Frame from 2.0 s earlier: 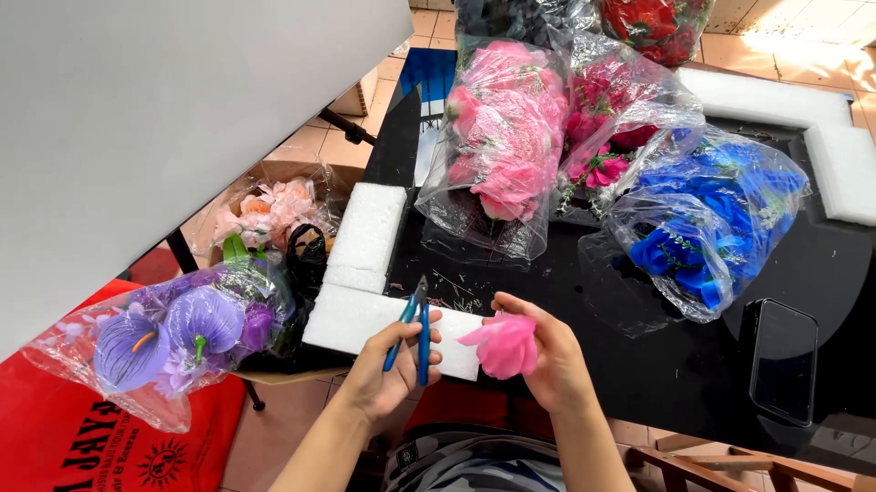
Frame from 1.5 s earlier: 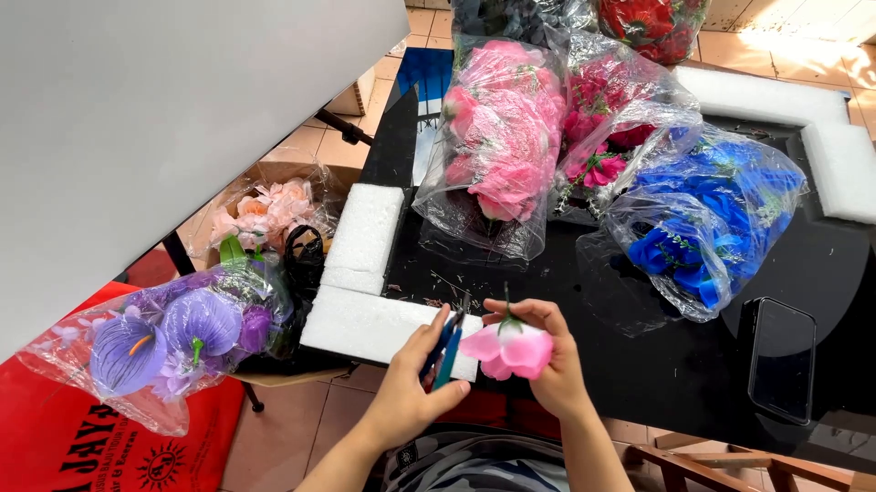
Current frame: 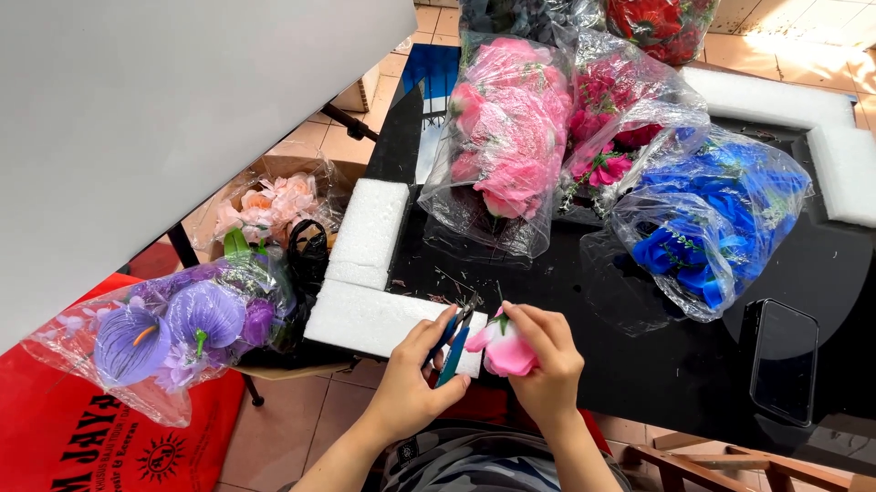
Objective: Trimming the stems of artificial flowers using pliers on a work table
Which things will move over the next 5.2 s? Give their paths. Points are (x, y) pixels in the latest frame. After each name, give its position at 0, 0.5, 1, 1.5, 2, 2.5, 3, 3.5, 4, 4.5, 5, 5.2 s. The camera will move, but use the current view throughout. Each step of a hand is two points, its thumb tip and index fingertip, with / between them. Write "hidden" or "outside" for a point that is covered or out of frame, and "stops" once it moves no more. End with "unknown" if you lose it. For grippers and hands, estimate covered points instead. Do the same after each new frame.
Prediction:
blue-handled cutting pliers: (453, 339) (465, 349) (467, 346) (468, 350) (463, 353) (461, 353) (458, 351) (466, 347) (464, 350) (411, 310) (410, 317) (392, 315)
pink artificial rose: (505, 347) (494, 355) (493, 355) (494, 357) (491, 359) (488, 358) (503, 355) (500, 352) (498, 349) (502, 364) (522, 345) (553, 305)
left hand: (463, 377)/(460, 308) (474, 385)/(473, 316) (470, 384)/(474, 318) (474, 384)/(473, 320) (470, 384)/(474, 324) (464, 382)/(474, 326) (468, 377)/(484, 355) (480, 376)/(487, 327) (482, 370)/(468, 315) (428, 328)/(426, 294) (413, 331)/(431, 291) (416, 333)/(392, 272)
right hand: (500, 338)/(508, 307) (504, 335)/(495, 320) (489, 343)/(496, 326) (498, 344)/(493, 325) (493, 346)/(489, 328) (493, 349)/(489, 328) (499, 341)/(500, 318) (498, 340)/(500, 319) (492, 337)/(493, 319) (497, 352)/(503, 330) (523, 334)/(515, 313) (546, 317)/(541, 304)

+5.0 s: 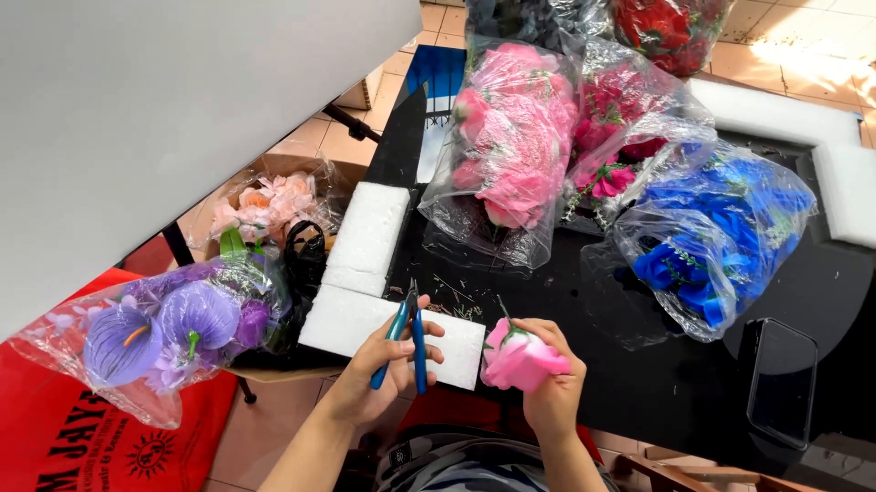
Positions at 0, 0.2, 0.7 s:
blue-handled cutting pliers: (408, 328) (390, 325) (365, 304)
pink artificial rose: (521, 359) (554, 318) (544, 303)
left hand: (411, 344)/(430, 301) (413, 345)/(391, 281) (395, 333)/(356, 269)
right hand: (522, 347)/(515, 326) (546, 330)/(541, 317) (528, 308)/(521, 284)

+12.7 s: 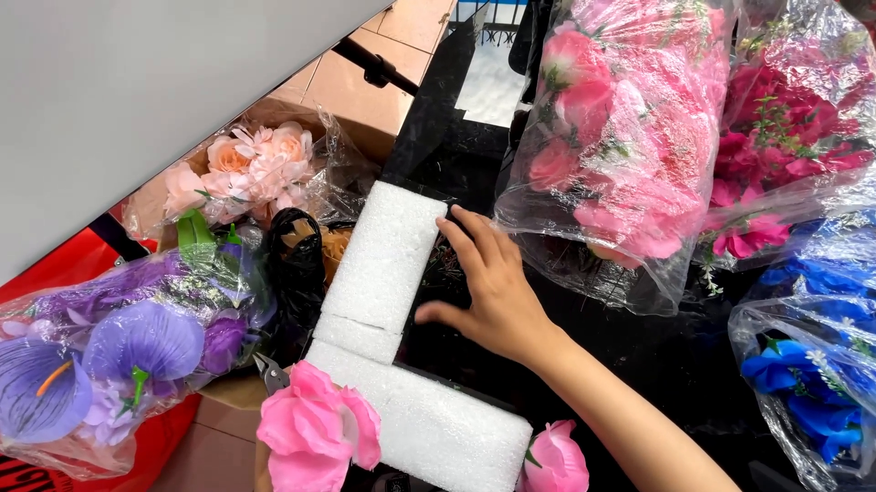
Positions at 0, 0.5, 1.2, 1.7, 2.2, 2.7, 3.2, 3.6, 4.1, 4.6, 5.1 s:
pink artificial rose: hidden hidden (302, 441) (300, 436) (302, 443) (304, 446) (302, 450) (301, 446) (302, 452) (308, 452) (323, 448)
small stem clippings: hidden hidden (448, 251) (449, 249) (449, 249) (450, 247) (450, 245) (453, 236) (460, 230) stops
right hand: (419, 307)/(444, 220) (457, 394)/(417, 286) (449, 349)/(454, 349) (460, 413)/(408, 343) (455, 354)/(428, 267) (435, 365)/(430, 250) (417, 342)/(431, 251) (431, 350)/(435, 246) (438, 335)/(451, 228) (468, 352)/(449, 275) (484, 343)/(463, 295)

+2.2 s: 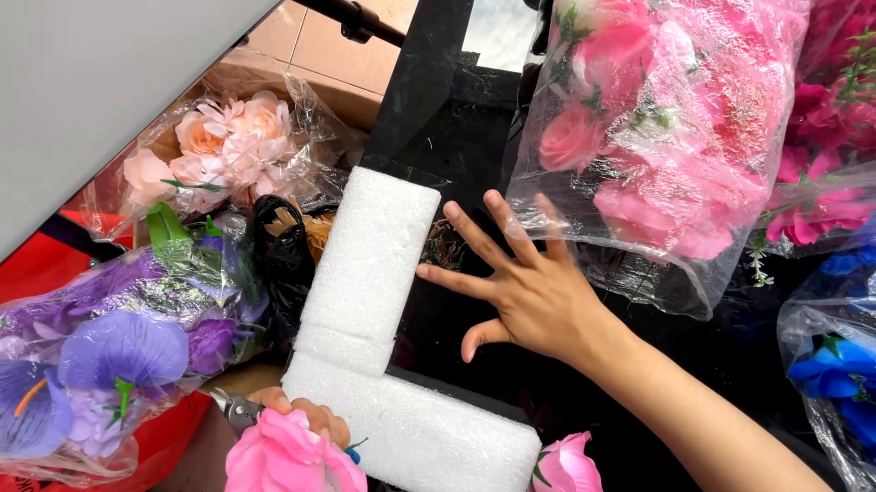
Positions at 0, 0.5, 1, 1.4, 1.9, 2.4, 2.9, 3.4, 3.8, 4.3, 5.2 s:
blue-handled cutting pliers: (249, 415) (249, 416) (249, 413) (247, 413) (251, 415) (255, 413) (261, 413) (337, 488) outside outside outside
pink artificial rose: (292, 459) (294, 462) (295, 461) (292, 460) (297, 460) (303, 461) (316, 460) (415, 467) (537, 355) (533, 364) (532, 373)
small stem clippings: (442, 246) (444, 246) (445, 241) (448, 231) (457, 220) stops
left hand: (254, 439)/(286, 410) (263, 427)/(286, 411) (257, 420)/(284, 408) (256, 420)/(280, 411) (259, 420)/(269, 411) (267, 414)/(265, 407) (262, 412)/(272, 391) (388, 485)/(358, 440) outside outside/(472, 489) outside/(473, 487)
right hand: (454, 363)/(420, 266) (431, 378)/(421, 249) (410, 351)/(424, 248) (425, 362)/(427, 243) (434, 341)/(446, 220) (469, 357)/(446, 273) (482, 364)/(457, 310) outside/(416, 468) (554, 375)/(535, 368) (563, 391)/(536, 370) (560, 390)/(534, 379)

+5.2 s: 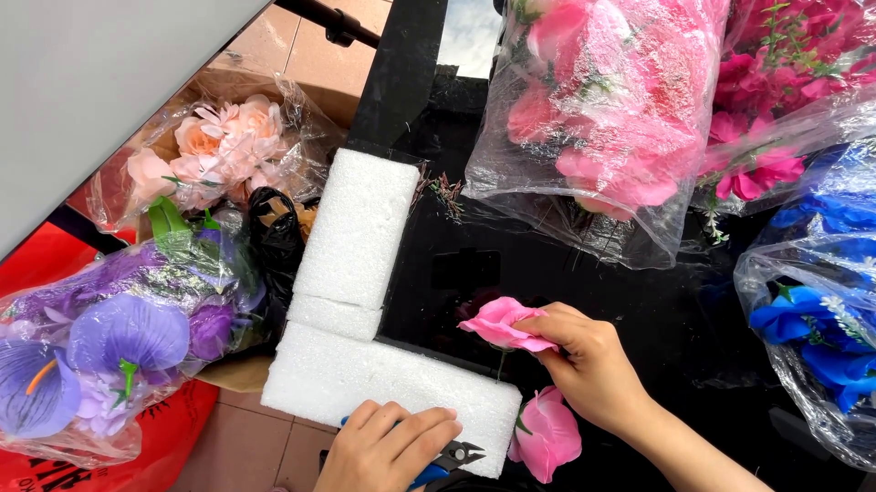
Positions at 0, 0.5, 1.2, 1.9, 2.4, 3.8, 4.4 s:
blue-handled cutting pliers: (435, 465) (437, 460) (437, 458) (436, 463) (423, 484) (371, 405) (392, 427)
pink artificial rose: (508, 325) (505, 346) (504, 349) (492, 349) (506, 349) stops
left hand: (454, 477)/(456, 428) (452, 473)/(455, 424) (455, 460)/(457, 419) (449, 468)/(457, 421) (433, 472)/(455, 438) (407, 434)/(405, 359) (439, 479)/(414, 355)
right hand: (535, 343)/(510, 332) (526, 360)/(506, 355) (554, 359)/(517, 334) (502, 395)/(490, 366) (665, 390)/(632, 398) (654, 419)/(639, 411) (645, 426)/(632, 414)

